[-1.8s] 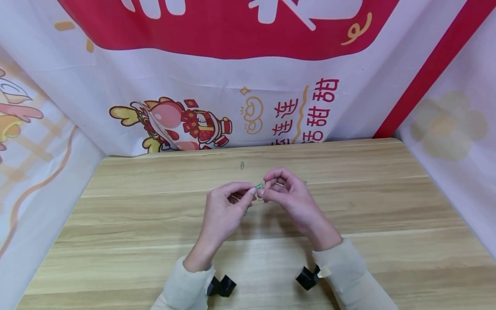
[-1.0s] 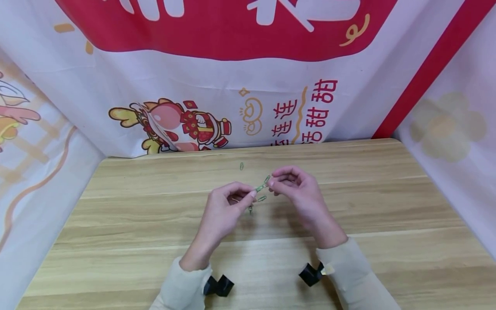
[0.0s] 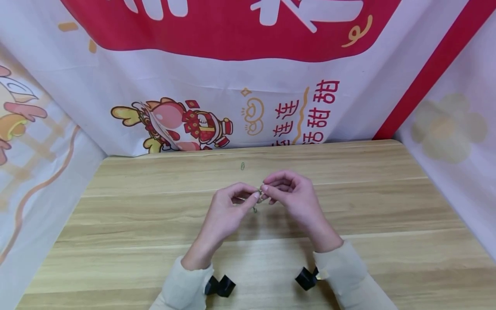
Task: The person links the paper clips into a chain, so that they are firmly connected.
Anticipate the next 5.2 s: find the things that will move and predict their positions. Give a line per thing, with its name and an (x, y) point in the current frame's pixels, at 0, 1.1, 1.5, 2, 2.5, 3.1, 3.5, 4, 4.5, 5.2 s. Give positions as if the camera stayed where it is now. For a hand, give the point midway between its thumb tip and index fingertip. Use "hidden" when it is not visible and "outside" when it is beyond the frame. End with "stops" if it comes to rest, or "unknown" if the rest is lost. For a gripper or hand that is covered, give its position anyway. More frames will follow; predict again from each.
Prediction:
green paper clip chain: (258, 198) (244, 215) (243, 215) (248, 211) stops
left hand: (256, 193) (240, 198) (243, 199) (250, 195) stops
right hand: (260, 184) (260, 198) (263, 196) (264, 189) (259, 193) (259, 190) (259, 190) (261, 189) (266, 186) (261, 189)

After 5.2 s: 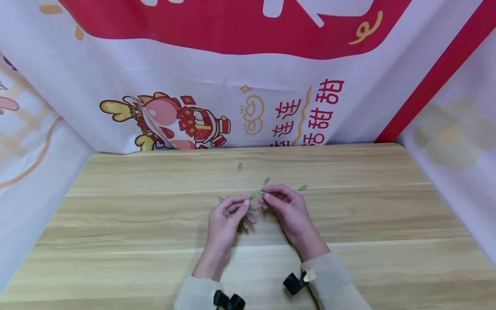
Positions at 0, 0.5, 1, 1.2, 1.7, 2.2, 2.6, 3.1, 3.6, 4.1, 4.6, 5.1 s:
green paper clip chain: (246, 216) (246, 216) (247, 217) (247, 217) (247, 215) (247, 215) (248, 209) (250, 201) (253, 198) (237, 208) (232, 212) (229, 211)
green paper clip: (260, 192) (259, 193) (257, 196) (257, 197) (255, 201) (253, 203) (256, 202) (259, 194) (258, 193) (250, 191) (245, 189) (242, 189)
left hand: (246, 200) (247, 201) (246, 201) (246, 202) (245, 203) (246, 203) (245, 203) (244, 199) (250, 197) (244, 197) (238, 193) (234, 191)
right hand: (260, 192) (258, 195) (257, 197) (257, 198) (254, 200) (254, 198) (257, 197) (261, 187) (259, 186) (273, 184) (304, 184) (302, 185)

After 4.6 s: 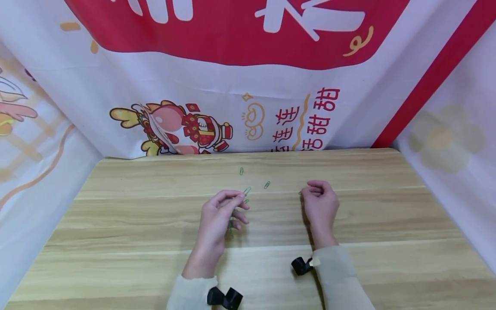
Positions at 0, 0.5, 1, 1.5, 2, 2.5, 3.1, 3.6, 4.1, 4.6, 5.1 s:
green paper clip: (301, 192) (300, 193) (298, 193) (300, 192) (300, 191) (298, 188) (283, 185) (275, 187) stops
right hand: (303, 186) (301, 188) (297, 191) (299, 190) (298, 192) (298, 186) (281, 185) (274, 189) stops

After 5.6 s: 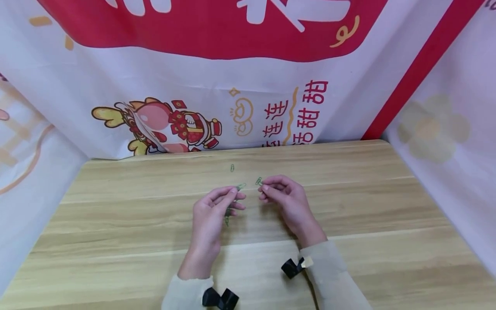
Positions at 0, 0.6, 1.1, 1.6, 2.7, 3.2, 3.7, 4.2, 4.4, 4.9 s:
green paper clip chain: (229, 210) (230, 210) (231, 211) (230, 212) (240, 205) (239, 199) (241, 200) (218, 198) (208, 201) (209, 201)
green paper clip: (260, 184) (250, 186) (249, 186) (248, 187) (249, 195) (253, 186) (248, 190) (225, 179) (214, 177) (212, 178)
left hand: (233, 189) (235, 190) (235, 190) (235, 190) (240, 197) (236, 192) (243, 193) (219, 182) (209, 179) (207, 179)
right hand: (259, 186) (249, 187) (249, 187) (247, 189) (249, 188) (253, 183) (247, 186) (236, 200) (229, 209) (225, 210)

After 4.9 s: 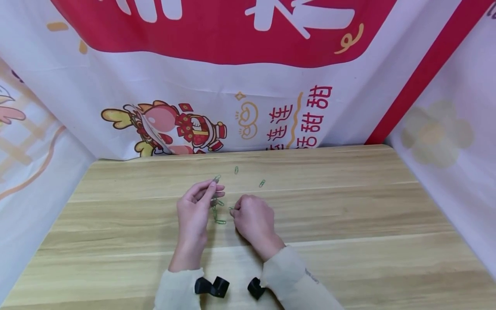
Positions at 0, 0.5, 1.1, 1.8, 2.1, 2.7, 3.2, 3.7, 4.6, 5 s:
green paper clip chain: (214, 202) (223, 206) (234, 210) (238, 208) (239, 203) (240, 197) (239, 193) (239, 193) (236, 217) (232, 215)
green paper clip: (217, 179) (229, 182) (242, 185) (247, 187) (247, 187) (246, 187) hidden hidden hidden hidden
green paper clip: (232, 212) (238, 203) (252, 184) (253, 182) (251, 183) (252, 185) (249, 187) (252, 187) (248, 193) (239, 185)
left hand: (212, 181) (224, 184) (236, 188) (241, 190) (241, 189) (242, 191) (238, 190) (237, 188) (243, 196) (233, 190)
right hand: (229, 211) (239, 202) (249, 187) (252, 184) (251, 185) (251, 186) (251, 189) (254, 187) (250, 188) (263, 182)

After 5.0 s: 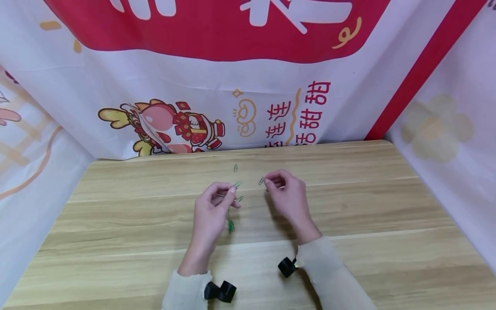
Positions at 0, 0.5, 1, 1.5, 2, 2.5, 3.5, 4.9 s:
green paper clip chain: (230, 214) (229, 213) (228, 214) (229, 213) (231, 213) (231, 213) (232, 213) (241, 210)
green paper clip: (261, 181) (261, 181) (261, 181) (260, 184) (259, 189) (255, 185) stops
left hand: (232, 188) (228, 186) (229, 186) (233, 188) (235, 189) (236, 189) (236, 187) (245, 193)
right hand: (262, 179) (258, 179) (256, 180) (259, 185) (257, 189) (254, 186) stops

